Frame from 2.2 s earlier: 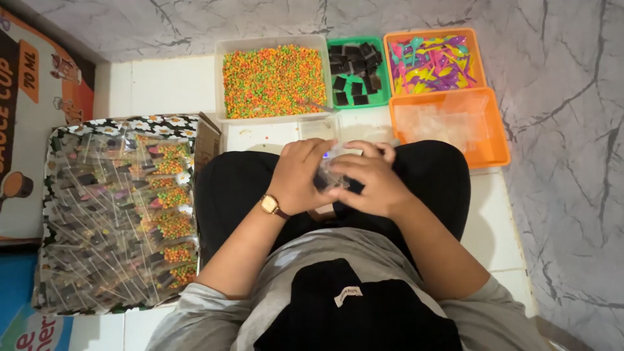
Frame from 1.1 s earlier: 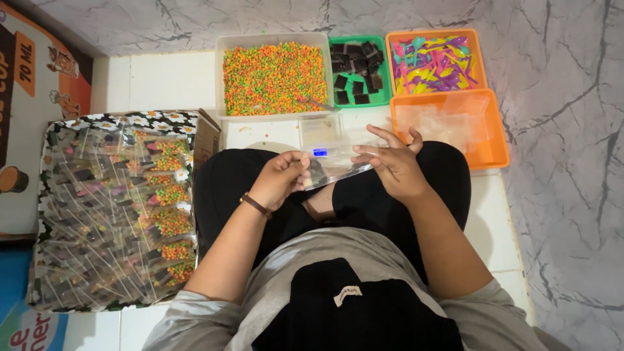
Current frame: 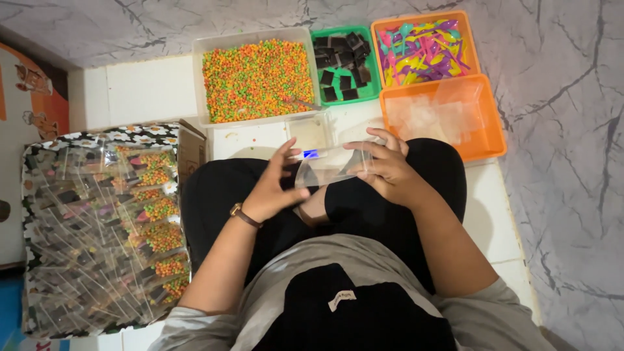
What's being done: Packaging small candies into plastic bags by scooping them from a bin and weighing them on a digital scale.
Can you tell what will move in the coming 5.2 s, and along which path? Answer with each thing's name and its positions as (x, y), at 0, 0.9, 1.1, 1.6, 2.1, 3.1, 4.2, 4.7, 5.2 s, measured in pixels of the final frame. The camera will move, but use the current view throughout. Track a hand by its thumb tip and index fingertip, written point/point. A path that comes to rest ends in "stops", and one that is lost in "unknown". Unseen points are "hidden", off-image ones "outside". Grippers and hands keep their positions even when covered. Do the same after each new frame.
clear plastic zip bag: (330, 168) (328, 168) (323, 165) (288, 128) (252, 124) (266, 126) (260, 141) (273, 138) (277, 138)
small pink plastic spoon: hidden hidden hidden hidden (394, 59) (374, 47) (303, 138) (285, 143) (276, 135)
left hand: (312, 196)/(293, 141) (341, 190)/(345, 148) (344, 186)/(349, 151) (300, 142)/(283, 110) (266, 129)/(243, 112) (279, 136)/(256, 111) (286, 147)/(257, 128) (301, 151)/(283, 137) (294, 149)/(273, 131)
right hand: (355, 173)/(350, 175) (340, 179)/(339, 178) (340, 181)/(341, 174) (364, 102)/(361, 86) (386, 72)/(388, 72) (377, 50)/(378, 44) (315, 135)/(312, 145) (297, 147)/(308, 143) (298, 139)/(304, 124)

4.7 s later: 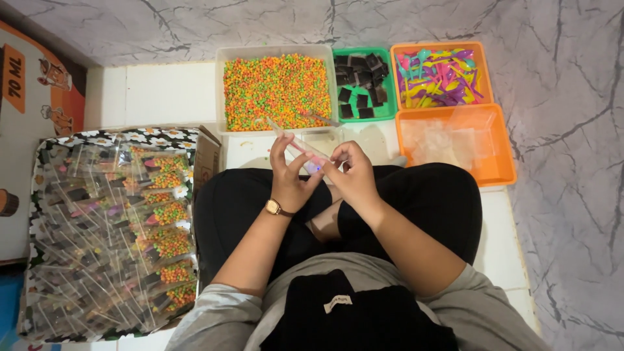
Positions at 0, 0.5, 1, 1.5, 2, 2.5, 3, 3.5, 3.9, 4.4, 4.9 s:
clear plastic zip bag: (298, 152) (300, 151) (257, 122) (260, 122) (261, 121) (264, 118) (264, 115) (274, 121) stops
small pink plastic spoon: (311, 158) (299, 148) (257, 121) (260, 120) (261, 120) (265, 118) (265, 115) (273, 124) stops
metal spoon: (319, 118) (319, 118) (322, 118) (324, 103) (324, 105) (318, 99) (316, 121) (322, 99) (303, 101) (337, 88) (329, 101)
left hand: (324, 167)/(310, 152) (314, 164)/(298, 145) (271, 132)/(248, 106) (271, 132)/(250, 105) (272, 133)/(252, 105) (275, 131)/(257, 104) (276, 127)/(263, 98) (284, 135)/(273, 106) (293, 135)/(279, 111) (288, 132)/(272, 113) (288, 133)/(273, 112)
right hand: (322, 163)/(333, 159) (322, 155)/(327, 140) (332, 122)/(344, 136) (336, 106)/(338, 110) (346, 98)/(341, 96) (340, 101)/(341, 100) (340, 112)/(335, 110) (353, 88)/(348, 87) (329, 90)/(322, 86) (350, 79)/(350, 78) (337, 96)/(335, 96)

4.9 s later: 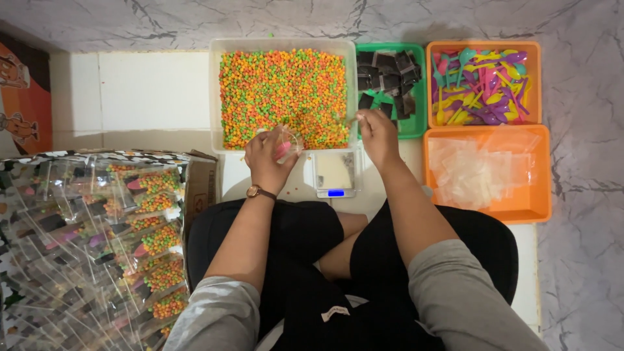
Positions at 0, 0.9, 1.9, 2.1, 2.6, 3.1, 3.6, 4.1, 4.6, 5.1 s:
clear plastic zip bag: (285, 144) (289, 151) (278, 140) (280, 141) (284, 147) (289, 149) (273, 138) (274, 139) (280, 144) (289, 149)
small pink plastic spoon: (283, 149) (285, 155) (278, 140) (279, 143) (280, 152) (284, 157) (281, 138) (277, 137) (282, 143) (285, 154)
metal spoon: (349, 121) (343, 124) (319, 128) (322, 139) (335, 127) (315, 132) (346, 104) (337, 130) (329, 138) (333, 125)
left hand: (297, 155)/(280, 129) (300, 161)/(286, 135) (291, 147)/(269, 125) (293, 148)/(271, 125) (296, 157)/(277, 132) (302, 157)/(283, 130) (286, 143)/(262, 121) (292, 146)/(260, 117) (299, 150)/(274, 120) (305, 159)/(284, 132)
right hand: (359, 116)/(356, 115) (381, 110)/(371, 112) (347, 131)/(342, 124) (344, 135)/(336, 132) (369, 120)/(360, 119) (345, 120)/(335, 120) (390, 102)/(380, 103) (364, 125)/(358, 124) (359, 131)/(351, 129) (370, 114)/(359, 114)

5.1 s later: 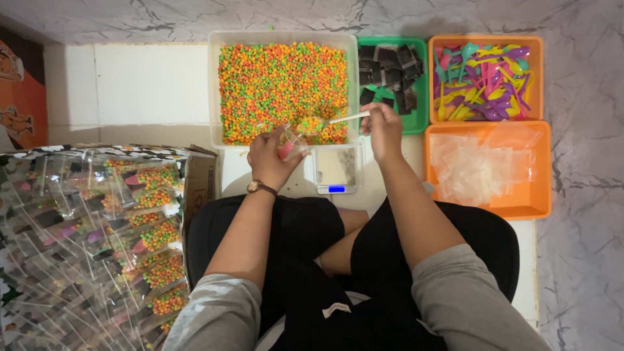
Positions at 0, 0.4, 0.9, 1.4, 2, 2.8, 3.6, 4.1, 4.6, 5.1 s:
clear plastic zip bag: (290, 145) (279, 134) (265, 137) (267, 137) (283, 139) (280, 137) (304, 152) (316, 151) (352, 164) (342, 159)
small pink plastic spoon: (286, 150) (281, 143) (273, 133) (274, 137) (285, 142) (286, 133) (310, 154) (324, 155) (365, 164) (356, 160)
metal spoon: (334, 121) (307, 108) (318, 112) (315, 134) (320, 120) (343, 117) (323, 121) stops
left hand: (306, 155)/(284, 128) (292, 136)/(267, 119) (279, 136)/(249, 118) (284, 137)/(252, 117) (298, 147)/(274, 125) (297, 147)/(267, 119) (324, 171)/(304, 133) (329, 180)/(298, 120) (293, 170)/(270, 137) (281, 174)/(265, 149)
right hand: (372, 110)/(361, 109) (348, 110)/(338, 106) (345, 124)/(337, 116) (346, 130)/(337, 127) (357, 117)/(345, 114) (372, 123)/(363, 120) (310, 152)/(308, 145) (329, 149)/(330, 141) (373, 159)/(377, 154) (391, 145)/(393, 144)

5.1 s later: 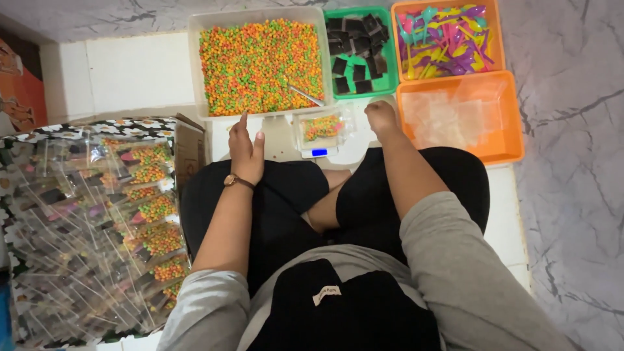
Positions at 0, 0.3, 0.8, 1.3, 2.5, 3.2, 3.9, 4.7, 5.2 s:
clear plastic zip bag: (323, 127) (323, 127) (323, 127) (307, 126) (281, 130) (284, 131) (308, 149) (322, 165) (332, 171)
small pink plastic spoon: (335, 127) (335, 127) (335, 127) hidden (283, 141) (284, 136) (308, 148) (320, 155) (329, 162)
dark chocolate sachet: hidden hidden hidden hidden (379, 65) (381, 39) (327, 136) (338, 157) (342, 169)
left hand: (260, 132)/(244, 112) (261, 132)/(246, 112) (270, 138)/(253, 114) (314, 164)/(281, 108) (299, 133)/(273, 102) (299, 137)/(273, 106) (323, 169)/(295, 122) (342, 189)/(311, 137) (344, 194)/(332, 145)
right hand: (366, 108)/(368, 109) (364, 107)/(368, 108) (348, 125)/(349, 124) (321, 123)/(322, 122) (371, 88)/(380, 71) (379, 55)/(388, 45) (336, 130)/(326, 121) (348, 147)/(340, 137) (347, 160)/(345, 158)

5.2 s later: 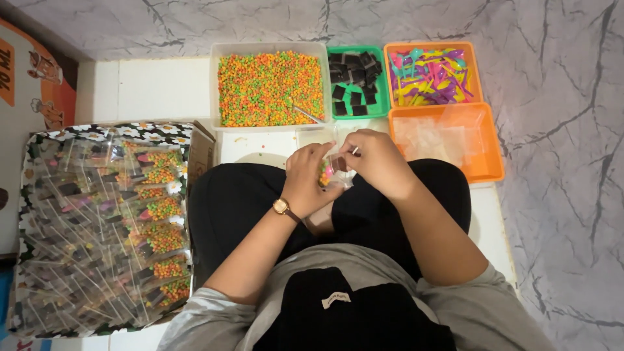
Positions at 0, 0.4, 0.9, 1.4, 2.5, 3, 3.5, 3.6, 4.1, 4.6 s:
clear plastic zip bag: (331, 171) (333, 177) (332, 178) (329, 172) (335, 185) (335, 185) (332, 179) (335, 181) (334, 181) (326, 184)
dark chocolate sachet: (340, 163) (332, 175) (330, 177) (327, 172) (336, 178) (336, 178) (334, 171) (335, 172) (334, 176) (322, 179)
left hand: (342, 190)/(332, 144) (345, 195)/(335, 149) (349, 193)/(330, 150) (348, 183)/(319, 144) (338, 169)/(334, 165) (340, 171)/(336, 168) (323, 166)/(322, 163) (321, 164)/(322, 160) (324, 183)/(321, 166) (317, 194)/(313, 168)
right hand: (345, 155)/(343, 153) (338, 171)/(337, 170) (338, 173)/(333, 180) (346, 163)/(347, 153) (347, 170)/(347, 172) (344, 170)/(343, 173) (356, 161)/(350, 160) (356, 161)/(350, 158) (335, 201)/(335, 176) (333, 197)/(330, 171)

